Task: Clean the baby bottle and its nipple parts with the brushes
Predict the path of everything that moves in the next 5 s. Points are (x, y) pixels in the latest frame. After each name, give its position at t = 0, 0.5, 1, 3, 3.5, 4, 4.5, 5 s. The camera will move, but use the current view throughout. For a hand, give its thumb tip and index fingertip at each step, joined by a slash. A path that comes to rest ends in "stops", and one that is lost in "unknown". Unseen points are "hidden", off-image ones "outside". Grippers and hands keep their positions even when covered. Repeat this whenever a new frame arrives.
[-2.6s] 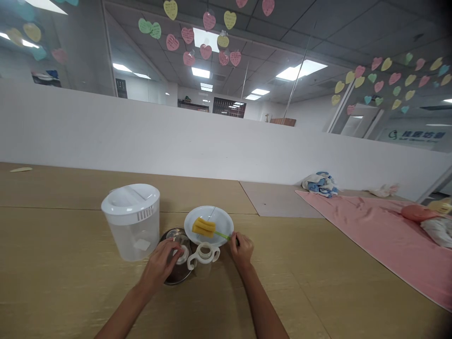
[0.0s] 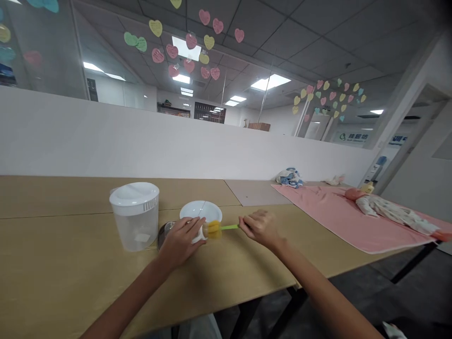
yellow sponge brush with green handle: (222, 228) (250, 236) (246, 240) (230, 210) stops
baby bottle with white handles: (196, 235) (196, 220) (206, 222) (208, 228) stops
thin wire nipple brush: hidden hidden hidden hidden (201, 210) (215, 180) (221, 181) (218, 182)
clear nipple with straw: hidden hidden hidden hidden hidden (186, 203) (197, 193) (197, 197)
left hand: (205, 240)/(206, 221) (201, 220)/(209, 211) (210, 219)/(205, 207) (174, 234)/(179, 237) unknown
right hand: (241, 218)/(249, 228) (272, 232)/(274, 243) (257, 254)/(255, 252) unknown

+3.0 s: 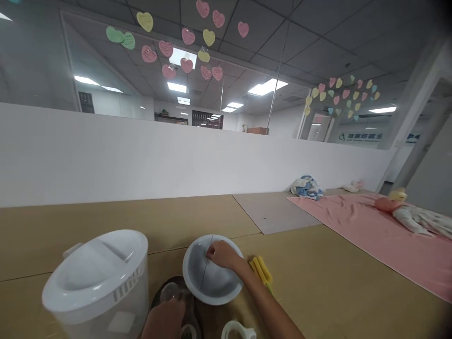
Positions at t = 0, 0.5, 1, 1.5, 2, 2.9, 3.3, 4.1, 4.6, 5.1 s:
thin wire nipple brush: hidden (212, 258) (240, 223) (256, 232) (249, 234) (254, 230) (259, 227) (237, 228) (224, 226) (228, 228)
clear nipple with straw: hidden hidden (192, 266) (209, 245) (211, 254) (216, 249) (217, 245) (220, 246) (217, 242) (221, 246)

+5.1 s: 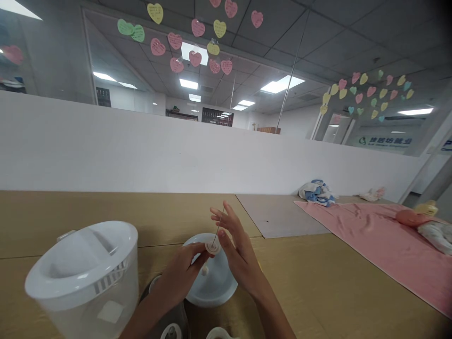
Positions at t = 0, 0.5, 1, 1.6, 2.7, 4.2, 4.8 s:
thin wire nipple brush: (218, 229) (222, 231) (223, 231) (222, 231) (215, 231) (211, 236) (217, 232)
left hand: (211, 249)/(218, 254) (209, 251)/(216, 253) (209, 250)/(215, 255) (210, 248)/(216, 258) (210, 248)/(213, 261) (206, 244)/(209, 254) (208, 246)/(216, 245)
right hand: (222, 232)/(224, 203) (230, 227)/(226, 207) (231, 226)/(230, 207) (226, 229)/(225, 210) (218, 234)/(212, 213) (214, 239)/(206, 240) (223, 232)/(217, 233)

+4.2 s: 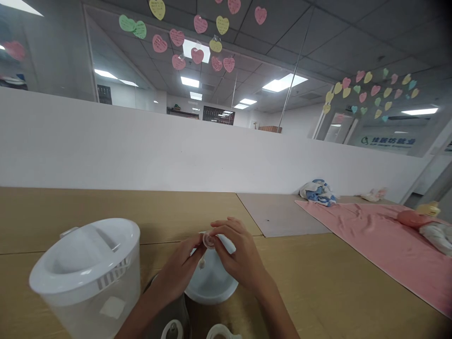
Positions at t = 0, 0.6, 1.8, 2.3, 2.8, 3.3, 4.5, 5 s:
thin wire nipple brush: (213, 234) (222, 230) (218, 230) (221, 231) (216, 228) (226, 226) (211, 231) (217, 228)
clear nipple with straw: (208, 240) (213, 240) (212, 237) (214, 241) (213, 238) (218, 242) (208, 237) (207, 237)
left hand: (208, 242)/(211, 253) (211, 244)/(218, 243) (212, 243)/(218, 245) (213, 243)/(217, 257) (212, 245)/(217, 256) (216, 247)/(218, 262) (209, 244)/(215, 246) (211, 240)/(215, 246)
right hand: (216, 238)/(209, 238) (226, 230)/(219, 231) (219, 232)/(216, 234) (224, 226)/(223, 232) (219, 229)/(216, 235) (226, 224)/(224, 230) (212, 232)/(208, 237) (216, 230)/(213, 237)

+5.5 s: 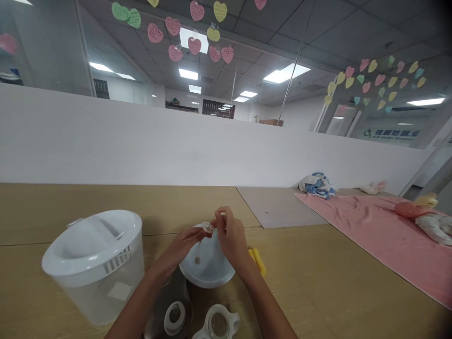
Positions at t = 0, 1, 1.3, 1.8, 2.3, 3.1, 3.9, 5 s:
thin wire nipple brush: (214, 221) (217, 234) (214, 250) stops
clear nipple with straw: (208, 227) (206, 233) (206, 236) (203, 244) (208, 225) (222, 284) (228, 297) (199, 263)
white bottle collar ring: (175, 317) (175, 317) (175, 317) (175, 317) (175, 317) (170, 317) (175, 284) (210, 267)
left hand: (208, 232)/(214, 237) (207, 235)/(208, 242) (205, 237)/(207, 244) (201, 262)/(205, 269) (209, 229)/(214, 231) (177, 314)/(186, 302) (164, 285)/(169, 279) (184, 258)/(187, 255)
right hand: (218, 215)/(215, 217) (222, 230)/(219, 228) (221, 232)/(219, 224) (228, 227)/(223, 218) (213, 227)/(208, 224) (214, 314)/(214, 285) (222, 324)/(223, 295) (196, 291)/(186, 253)

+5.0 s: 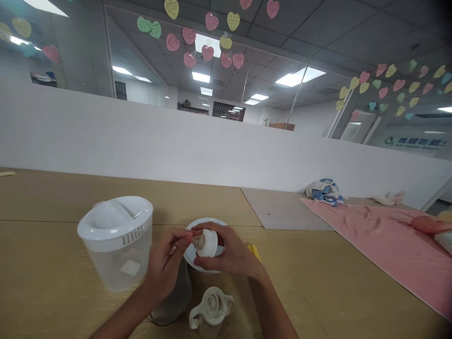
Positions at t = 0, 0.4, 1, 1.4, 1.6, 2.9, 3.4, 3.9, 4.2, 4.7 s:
baby bottle with white handles: (212, 313) (212, 313) (206, 309) (203, 304) (201, 301) (200, 300) (200, 301) (199, 301) stops
clear nipple with straw: (200, 242) (201, 240) (220, 285) (211, 288) (209, 286) (205, 280) stops
white bottle collar ring: (208, 243) (209, 243) (214, 294) (207, 294) (204, 293) (202, 288) stops
left hand: (187, 236)/(190, 236) (192, 245)/(196, 237) (209, 327)/(204, 277) (197, 304)/(195, 271) (196, 306)/(195, 270) unknown
right hand: (195, 263)/(189, 232) (205, 248)/(199, 231) (212, 294)/(212, 270) (205, 306)/(206, 276) (203, 304)/(203, 280) (203, 314)/(205, 295) (204, 310)/(211, 287) (204, 311)/(206, 294) (206, 301)/(215, 274) (200, 294)/(207, 270)

